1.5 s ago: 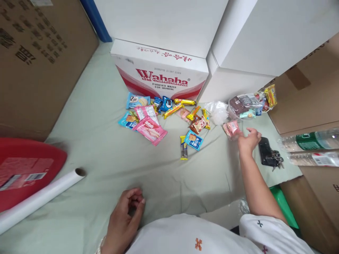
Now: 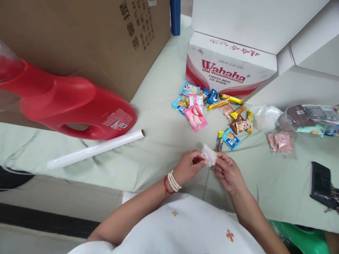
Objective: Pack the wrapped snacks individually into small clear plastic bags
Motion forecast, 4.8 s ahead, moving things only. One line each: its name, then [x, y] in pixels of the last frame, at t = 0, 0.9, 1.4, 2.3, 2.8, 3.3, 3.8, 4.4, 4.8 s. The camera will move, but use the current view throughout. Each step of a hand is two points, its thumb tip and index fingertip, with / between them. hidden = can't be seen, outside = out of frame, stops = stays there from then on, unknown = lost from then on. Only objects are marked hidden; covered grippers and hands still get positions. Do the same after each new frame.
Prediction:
clear crinkled plastic bag: [209, 155] [207, 150] [214, 147] [214, 151] [210, 152] [214, 152] [215, 157] [219, 162] [215, 159]
left hand: [208, 162]/[204, 161] [203, 164]/[197, 166] [200, 156]/[196, 162] [195, 152]/[189, 156] [195, 155]/[188, 160] [198, 162]/[194, 164] [200, 162]/[194, 166] [202, 153]/[197, 158] [199, 159]/[198, 164]
right hand: [216, 157]/[217, 157] [204, 169]/[202, 159] [218, 157]/[217, 156] [242, 153]/[243, 155] unknown

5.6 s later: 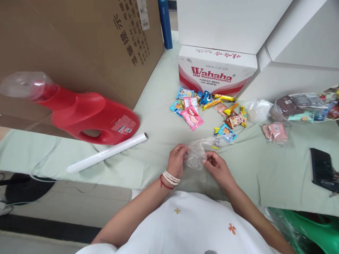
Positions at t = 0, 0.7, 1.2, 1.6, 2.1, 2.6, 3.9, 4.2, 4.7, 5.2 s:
clear crinkled plastic bag: [199, 151] [202, 146] [202, 154] [204, 154] [205, 154] [203, 159] [207, 167] stops
left hand: [188, 145]/[188, 150] [196, 146]/[194, 146] [188, 143]/[192, 148] [192, 146]/[193, 149] [197, 149]/[195, 151] [198, 151]/[196, 153] [198, 158]/[199, 160] [193, 145]/[194, 149] [197, 147]/[195, 150] [195, 147]/[195, 151]
right hand: [203, 160]/[204, 157] [202, 155]/[201, 157] [215, 155]/[215, 158] [216, 154]/[216, 156] [216, 151]/[216, 144] [198, 150]/[198, 152] [197, 143]/[197, 144] [198, 145]/[196, 146] [201, 144]/[200, 146] [203, 145]/[204, 149]

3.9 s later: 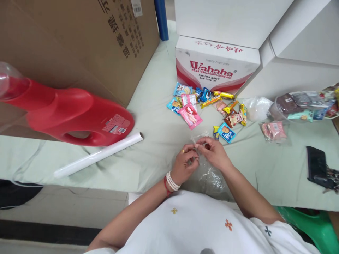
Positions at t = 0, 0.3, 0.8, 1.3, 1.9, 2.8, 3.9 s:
clear crinkled plastic bag: [208, 169] [206, 169] [209, 171] [208, 169] [199, 147] [190, 142] [189, 147]
left hand: [198, 159]/[199, 161] [192, 147]/[194, 150] [196, 149]/[195, 151] [195, 149]/[194, 152] [171, 133]/[166, 137] [190, 145]/[189, 155] [171, 164]/[180, 162]
right hand: [197, 144]/[197, 145] [197, 146]/[196, 147] [201, 145]/[200, 147] [203, 147]/[204, 150] [233, 140]/[232, 141] [229, 147]/[220, 153] [213, 153]/[215, 156]

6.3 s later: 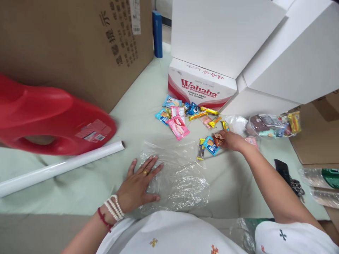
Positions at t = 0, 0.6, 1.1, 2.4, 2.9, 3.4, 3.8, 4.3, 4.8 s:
clear crinkled plastic bag: [177, 174] [179, 177] [172, 180] [176, 168] [173, 171] [173, 173] [173, 175] [170, 174] [166, 171]
brown snack packets: [219, 139] [224, 141] [168, 172] [170, 172] [170, 172] [165, 178] [169, 179] [167, 178] [166, 178]
left hand: [158, 196]/[163, 165] [162, 198]/[164, 165] [157, 198]/[160, 165] [148, 167]/[149, 171] [145, 169]/[148, 172] [150, 162]/[151, 164] [166, 166]/[161, 154] [151, 158]/[149, 158] [140, 155]/[139, 160]
right hand: [221, 146]/[217, 136] [224, 145]/[223, 138] [176, 182]/[170, 163] [196, 165]/[197, 167] [171, 167]/[168, 164] [166, 173]/[162, 174] [169, 172]/[163, 176] [169, 170]/[162, 174] [169, 169]/[165, 172]

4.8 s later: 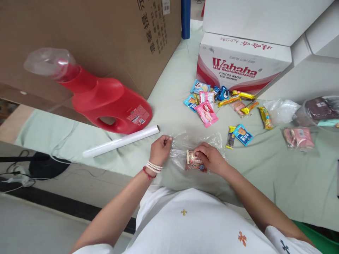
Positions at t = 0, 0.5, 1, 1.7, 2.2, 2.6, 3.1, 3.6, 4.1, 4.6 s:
clear crinkled plastic bag: [195, 154] [198, 157] [199, 158] [191, 157] [194, 158] [196, 159] [201, 159] [203, 159] [210, 163] [295, 148]
brown snack packets: [195, 160] [198, 165] [199, 165] [196, 159] [196, 158] [196, 158] [197, 159] [199, 158] [211, 164] [295, 148]
left hand: [172, 137]/[171, 142] [190, 166]/[196, 161] [196, 164]/[198, 159] [179, 164]/[183, 167] [173, 157]/[174, 162] [178, 158]/[175, 152] [192, 160]/[194, 162] [196, 161]/[193, 154] [210, 171]/[216, 162] [210, 162]/[212, 151]
right hand: [198, 152]/[194, 155] [197, 152]/[192, 156] [203, 143]/[204, 142] [197, 174]/[194, 180] [199, 174]/[194, 179] [199, 173]/[187, 171] [197, 173]/[187, 165] [215, 165]/[216, 160] [212, 167]/[208, 164] [301, 150]/[294, 149]

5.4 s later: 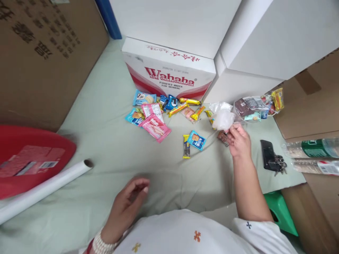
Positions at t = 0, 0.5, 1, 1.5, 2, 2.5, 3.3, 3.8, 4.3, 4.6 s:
long translucent plastic bag: [223, 119] [169, 163] [161, 163] [160, 154] [170, 161] [184, 153] [171, 158] [177, 161] [173, 167] [161, 162]
folded translucent plastic bag: hidden hidden hidden [169, 170] [199, 141] stops
folded translucent plastic bag: hidden [196, 158] [206, 125] stops
left hand: [150, 186]/[151, 183] [172, 168]/[169, 169] [166, 178]/[166, 178] [164, 175]/[162, 177] [162, 174]/[160, 178] [163, 178]/[157, 177] [149, 187]/[149, 188] [163, 184]/[162, 189] [157, 168]/[158, 168] [162, 165]/[159, 170]
right hand: [229, 127]/[228, 129] [199, 155]/[200, 155] [189, 158]/[189, 152] [174, 171]/[174, 163] [198, 153]/[205, 138] [195, 154]/[193, 153] [189, 157]/[184, 163] [168, 178]/[172, 180] [173, 175]/[177, 177] [174, 175]/[176, 178]

